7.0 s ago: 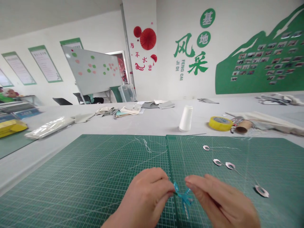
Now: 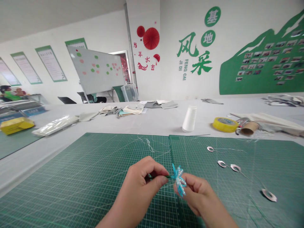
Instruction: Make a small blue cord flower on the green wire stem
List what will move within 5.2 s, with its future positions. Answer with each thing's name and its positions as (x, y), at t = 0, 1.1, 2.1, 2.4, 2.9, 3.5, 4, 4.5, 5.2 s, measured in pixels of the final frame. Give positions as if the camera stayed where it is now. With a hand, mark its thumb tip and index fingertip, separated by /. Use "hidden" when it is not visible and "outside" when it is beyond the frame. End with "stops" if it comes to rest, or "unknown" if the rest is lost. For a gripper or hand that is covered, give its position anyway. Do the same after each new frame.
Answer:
blue cord flower on green wire stem: (179, 179) (179, 188) (180, 180) (173, 169) (173, 170) (186, 199) (196, 212) (195, 205) (171, 169)
left hand: (164, 178)/(168, 181) (165, 180)/(173, 189) (167, 179)/(171, 182) (164, 174)/(164, 174) (160, 171)/(166, 175) (174, 190)/(178, 197) (179, 203)/(185, 207) (175, 198)/(184, 197) (166, 174)/(166, 174)

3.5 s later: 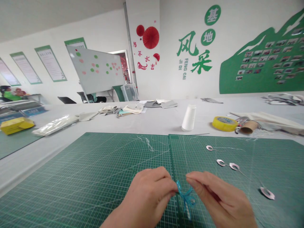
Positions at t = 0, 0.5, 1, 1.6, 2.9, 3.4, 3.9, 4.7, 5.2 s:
blue cord flower on green wire stem: (184, 197) (193, 209) (193, 203) (170, 168) (179, 185) (194, 215) (189, 193) (168, 161) (172, 167)
left hand: (172, 188)/(177, 195) (177, 201)/(183, 204) (174, 196)/(182, 195) (165, 172)/(165, 173) (166, 180)/(170, 187) (178, 205)/(184, 208) (174, 189)/(181, 189) (162, 166)/(161, 165) (161, 170)/(163, 171)
right hand: (191, 183)/(186, 181) (183, 175)/(184, 185) (179, 177)/(183, 188) (172, 183)/(176, 193) (192, 190)/(185, 187) (186, 175)/(183, 180) (176, 180)/(178, 189) (170, 190)/(172, 205) unknown

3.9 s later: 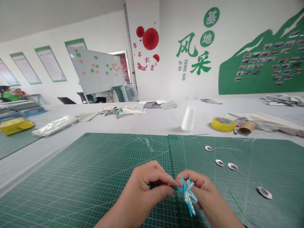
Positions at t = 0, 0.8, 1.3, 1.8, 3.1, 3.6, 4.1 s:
blue cord flower on green wire stem: (187, 192) (167, 160) (171, 167) (175, 182) (174, 171) (169, 164) (174, 176)
left hand: (173, 188)/(180, 188) (162, 166)/(161, 165) (160, 170)/(163, 171) (168, 183)/(173, 190) (163, 173)/(165, 174) (157, 166)/(161, 169) (163, 175)/(167, 181)
right hand: (175, 179)/(177, 189) (169, 189)/(171, 204) unknown

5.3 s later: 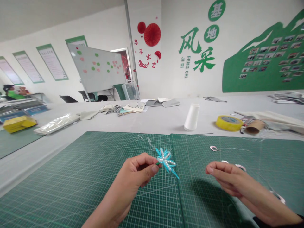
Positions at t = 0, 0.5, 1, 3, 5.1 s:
blue cord flower on green wire stem: (165, 160) (157, 152) (156, 151) (174, 184) (177, 184)
left hand: (161, 164)/(159, 171) (154, 158)/(154, 162) (154, 157)/(153, 161) (157, 174)/(171, 180) (153, 176)/(167, 182)
right hand: (204, 166)/(207, 175) (212, 165)/(215, 172) (223, 170)/(222, 170) unknown

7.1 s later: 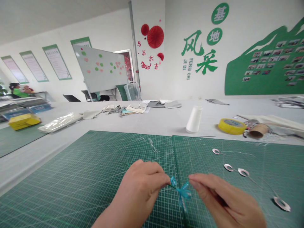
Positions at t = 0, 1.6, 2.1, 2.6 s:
blue cord flower on green wire stem: (181, 191) (173, 160) (177, 171) (193, 211)
left hand: (163, 180)/(171, 189) (159, 166)/(160, 167) (158, 171)/(168, 172) (170, 191)/(185, 205)

